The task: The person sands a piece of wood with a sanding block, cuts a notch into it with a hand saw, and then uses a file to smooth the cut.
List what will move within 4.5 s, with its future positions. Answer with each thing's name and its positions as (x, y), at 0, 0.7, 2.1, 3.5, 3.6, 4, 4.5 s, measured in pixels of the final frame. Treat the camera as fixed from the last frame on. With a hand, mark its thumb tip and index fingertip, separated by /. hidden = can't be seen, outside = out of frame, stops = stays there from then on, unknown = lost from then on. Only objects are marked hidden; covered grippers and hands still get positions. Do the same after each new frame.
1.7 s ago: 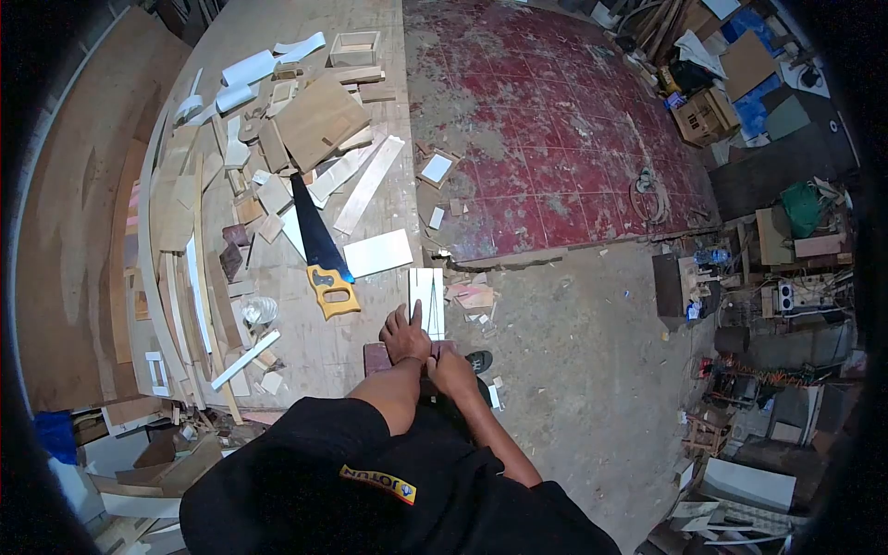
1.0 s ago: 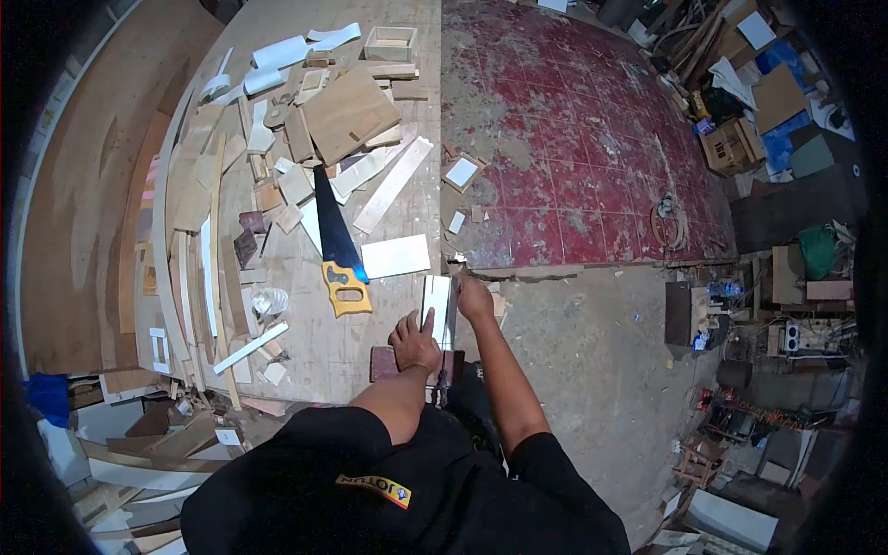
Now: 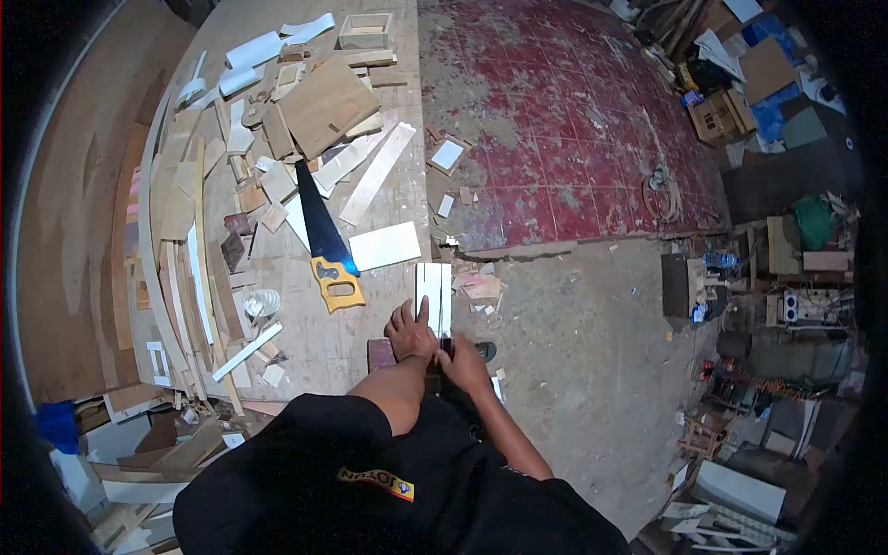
left hand: (425, 329)/(425, 298) (425, 327)/(427, 300) (422, 326)/(429, 298) (437, 326)/(446, 297) (438, 325)/(449, 297) (444, 327)/(449, 296) (417, 367)/(413, 316)

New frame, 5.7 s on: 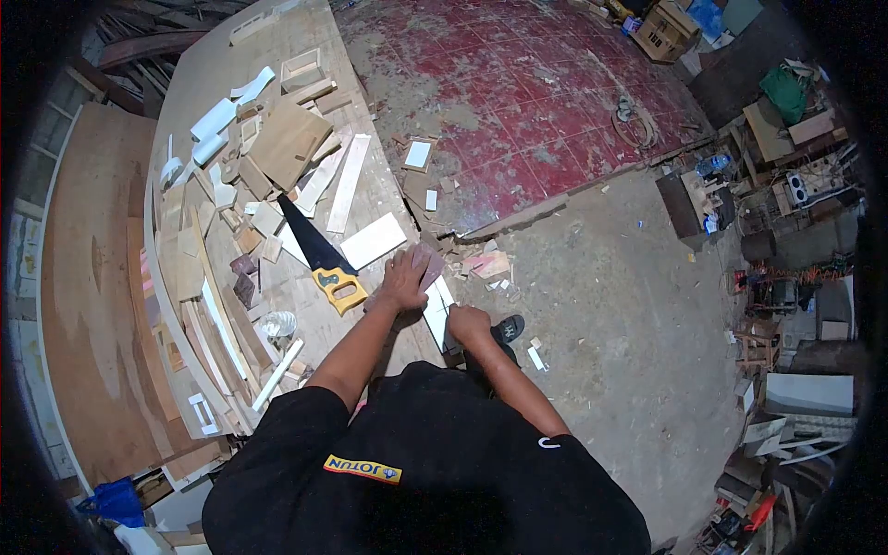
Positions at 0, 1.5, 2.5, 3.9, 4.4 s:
thin metal file: (447, 305) (459, 319) (448, 301) (456, 316) (460, 320)
left hand: (422, 294)/(427, 252) (450, 263)/(436, 251) stops
right hand: (455, 314)/(456, 315) (465, 335)/(468, 338) (450, 317)/(452, 319) (458, 332)/(461, 334) (465, 336)/(466, 340)

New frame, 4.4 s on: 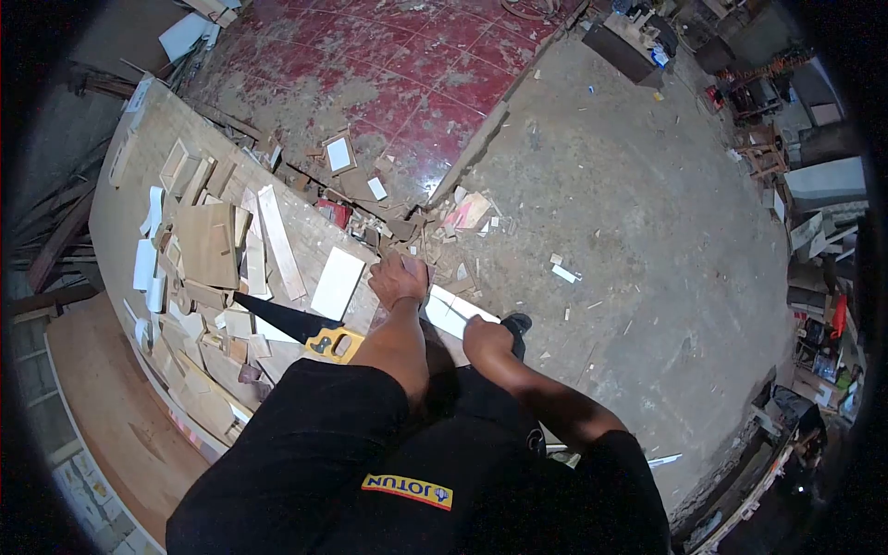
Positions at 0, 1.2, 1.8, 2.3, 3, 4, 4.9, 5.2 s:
thin metal file: (461, 315) (443, 302) (442, 300) (441, 299) (454, 312) (454, 313) (447, 304) (455, 314)
right hand: (475, 329)/(479, 330) (458, 317)/(462, 315) (455, 314)/(459, 314) (453, 312)/(455, 313) (465, 336)/(470, 336) (473, 329)/(475, 329) (458, 316)/(463, 316) (471, 330)/(476, 328)

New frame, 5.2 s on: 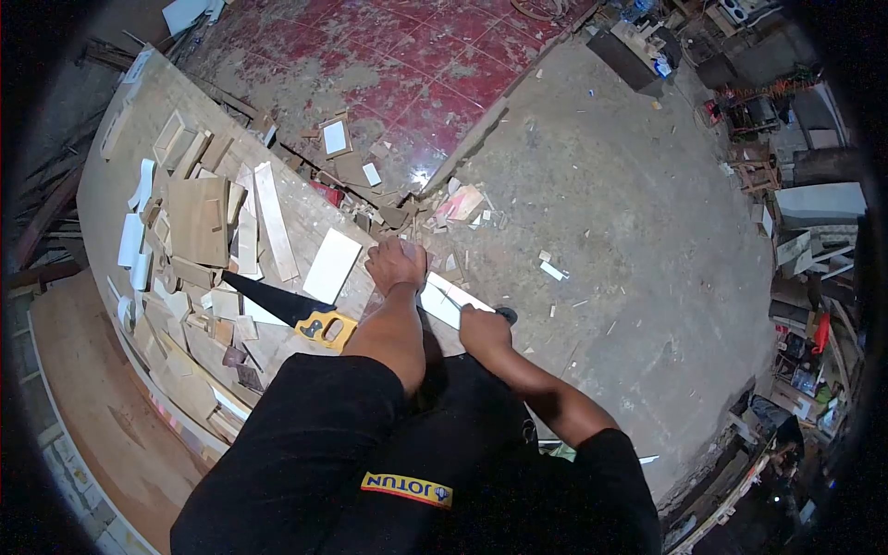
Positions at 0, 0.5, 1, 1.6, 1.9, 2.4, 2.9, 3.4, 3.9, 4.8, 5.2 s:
thin metal file: (452, 302) (451, 302) (454, 303) (440, 293) (452, 302) (443, 295) (447, 297) (443, 296) (445, 297) (439, 290) (436, 286)
right hand: (468, 319)/(472, 317) (464, 320)/(469, 320) (469, 321)/(469, 323) (444, 317)/(445, 312) (464, 323)/(466, 323) (453, 316)/(453, 315) (459, 315)/(459, 315) (454, 314)/(455, 315) (456, 319)/(458, 312) (450, 307)/(453, 303) (448, 303)/(448, 301)

